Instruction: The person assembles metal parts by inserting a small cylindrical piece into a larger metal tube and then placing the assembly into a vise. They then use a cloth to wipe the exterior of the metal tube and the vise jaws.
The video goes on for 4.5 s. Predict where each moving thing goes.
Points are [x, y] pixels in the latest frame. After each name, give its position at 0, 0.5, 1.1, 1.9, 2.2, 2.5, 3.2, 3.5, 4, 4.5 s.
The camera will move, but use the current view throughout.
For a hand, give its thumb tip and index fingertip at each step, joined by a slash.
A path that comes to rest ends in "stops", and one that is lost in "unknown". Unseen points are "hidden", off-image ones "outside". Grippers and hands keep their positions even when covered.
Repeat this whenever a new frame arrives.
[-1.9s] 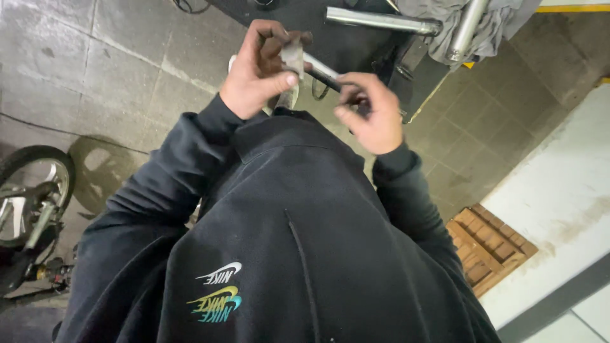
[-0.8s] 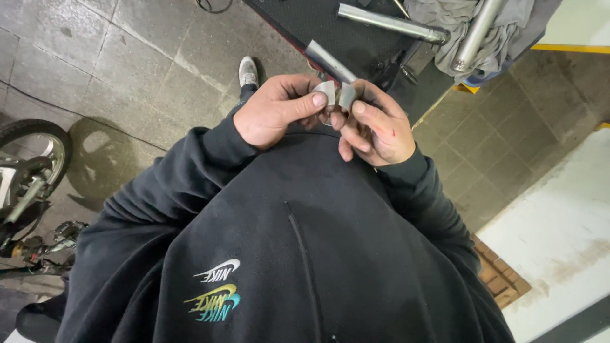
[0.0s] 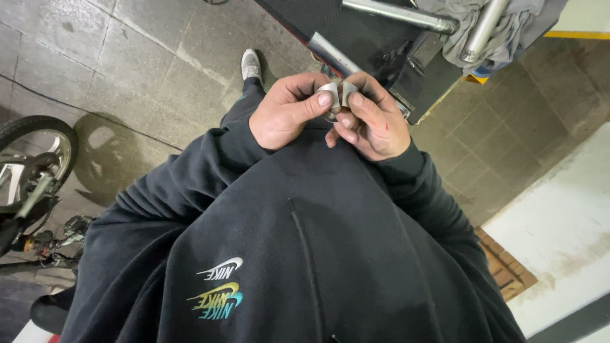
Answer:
curled metal strip (split sleeve): [337, 96] [323, 91] [313, 82] [302, 61] [303, 58] [302, 55] [302, 55] [301, 58] [303, 53] [309, 52]
black-headed hammer with metal handle: hidden hidden hidden hidden outside outside [350, 49] [354, 43] [367, 42] [397, 17]
left hand: [324, 93]/[338, 103] [315, 87]/[329, 90] [314, 103]/[310, 57] [303, 80]/[310, 45] [307, 80]/[311, 44] [303, 77]/[310, 41] [301, 77]/[310, 43] [302, 80]/[311, 45] [300, 73]/[310, 41] [301, 71]/[303, 56]
right hand: [358, 93]/[346, 92] [343, 92]/[336, 91] [324, 101]/[315, 87] [402, 14]/[411, 6] outside [422, 21]/outside [370, 69]/[362, 42] [372, 66]/[367, 36] [368, 67]/[366, 38] [384, 61]/[391, 29]

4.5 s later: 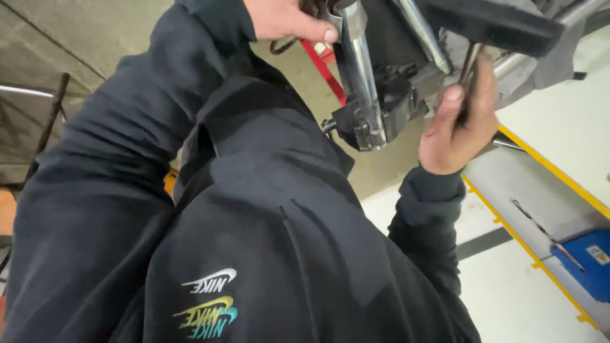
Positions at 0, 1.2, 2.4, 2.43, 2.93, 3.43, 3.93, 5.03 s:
curled metal strip (split sleeve): [347, 17] [348, 18] [353, 17] [354, 16] [346, 14] [361, 19] [360, 10] [359, 20]
black-headed hammer with metal handle: [474, 46] [433, 71] [431, 59] [420, 50] [405, 39] [433, 51] [425, 26] [453, 33]
left hand: [330, 37]/[335, 15] [337, 26]/[345, 14] [338, 20]/[341, 14] [338, 19]/[341, 19] [339, 24]/[346, 18] [346, 18]/[353, 9] [351, 16]/[355, 12] [350, 18]/[347, 32]
right hand: [443, 90]/[468, 60] [412, 101]/[427, 72] [415, 91]/[429, 56] [415, 90]/[428, 54] [416, 88]/[430, 51] [419, 92]/[437, 57] [431, 82]/[454, 42] [434, 84]/[459, 50]

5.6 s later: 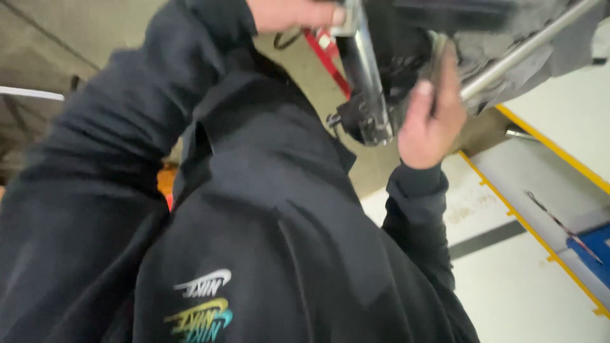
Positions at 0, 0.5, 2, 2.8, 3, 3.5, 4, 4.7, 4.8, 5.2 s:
black-headed hammer with metal handle: [441, 34] [438, 27] [412, 13] [410, 12] [403, 14] [413, 19] [431, 26] [427, 30] [432, 29] [449, 19]
left hand: [337, 14]/[342, 16] [328, 23]/[336, 18] [336, 20]/[337, 13] [334, 28]/[331, 13] [334, 25]/[337, 19] [335, 20]/[346, 12] [336, 14]/[341, 7] [334, 21]/[337, 0] [335, 16]/[335, 16] [330, 14]/[330, 20]
right hand: [416, 79]/[436, 50] [421, 77]/[440, 44] [418, 79]/[429, 41] [423, 73]/[435, 33] [417, 74]/[428, 32] [423, 67]/[446, 30] [414, 69]/[429, 33] [421, 73]/[451, 42] [419, 79]/[449, 46] [430, 71]/[465, 40]

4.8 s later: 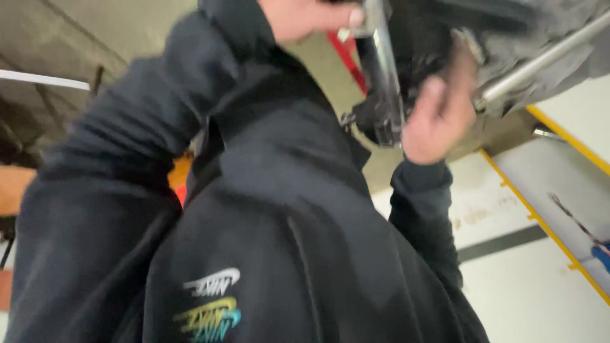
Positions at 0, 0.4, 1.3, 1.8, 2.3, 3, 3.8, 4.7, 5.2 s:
curled metal strip (split sleeve): [367, 17] [362, 13] [363, 5] [351, 20] [352, 14] [364, 10] [372, 91] [355, 103] [355, 141]
black-headed hammer with metal handle: [457, 33] [478, 24] [435, 15] [461, 22] [420, 18] [464, 8] [574, 35] stops
left hand: [354, 15]/[354, 14] [349, 13]/[349, 18] [347, 27]/[348, 9] [342, 18]/[343, 13] [337, 21]/[337, 12] [342, 43]/outside [349, 75]/[360, 78] [328, 91]/[337, 110] [338, 124]/[334, 146]
right hand: [440, 84]/[474, 50] [452, 76]/[493, 45] [441, 75]/[457, 40] [429, 68]/[440, 29] [429, 75]/[452, 41] [461, 31]/[466, 10] [401, 112]/[382, 107] [389, 101]/[367, 93] [393, 140]/[366, 135]

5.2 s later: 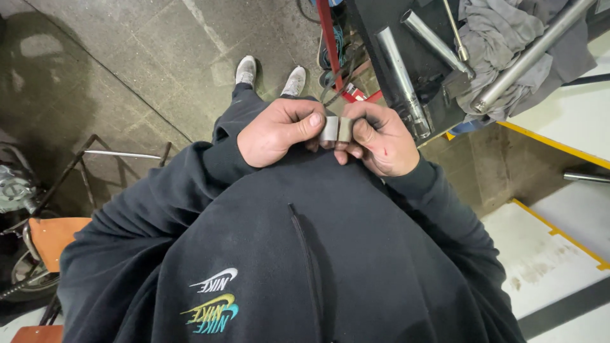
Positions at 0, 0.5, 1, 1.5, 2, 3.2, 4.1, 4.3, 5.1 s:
curled metal strip (split sleeve): [336, 131] [335, 131] [335, 123] [331, 125] [329, 128] [327, 120] [332, 121] [332, 121] [331, 133]
left hand: [320, 115]/[322, 139] [319, 119]/[325, 143] [316, 109]/[323, 129] [316, 107]/[322, 133] [320, 106]/[331, 131] [317, 104]/[321, 128] [317, 110]/[318, 129] [316, 106]/[316, 127] [319, 123]/[319, 139]
right hand: [363, 123]/[346, 129] [361, 125]/[345, 135] [357, 123]/[339, 125] [355, 118]/[333, 123] [351, 120]/[332, 112] [347, 119]/[334, 127] [343, 132]/[336, 130] [340, 133]/[334, 131] [344, 139]/[337, 138]

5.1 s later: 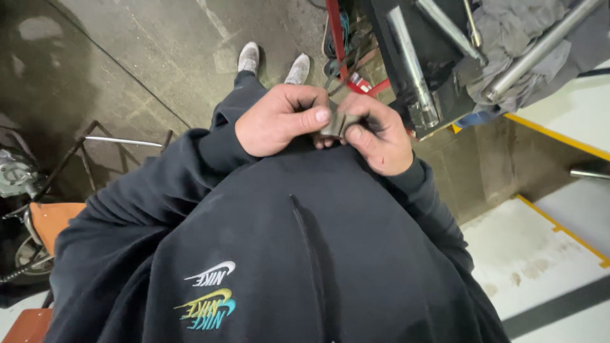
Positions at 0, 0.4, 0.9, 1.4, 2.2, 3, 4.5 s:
curled metal strip (split sleeve): [337, 124] [336, 123] [333, 125] [336, 115] [336, 111] stops
left hand: [325, 112]/[324, 130] [322, 110]/[327, 130] [322, 108]/[322, 131] [326, 103]/[331, 117] [323, 97]/[330, 112] [320, 109]/[324, 123] [323, 103]/[321, 111]
right hand: [351, 130]/[344, 128] [357, 119]/[342, 127] [348, 119]/[343, 130] [353, 113]/[343, 119] [353, 111]/[342, 118] [350, 114]/[340, 118] [345, 108]/[345, 109]

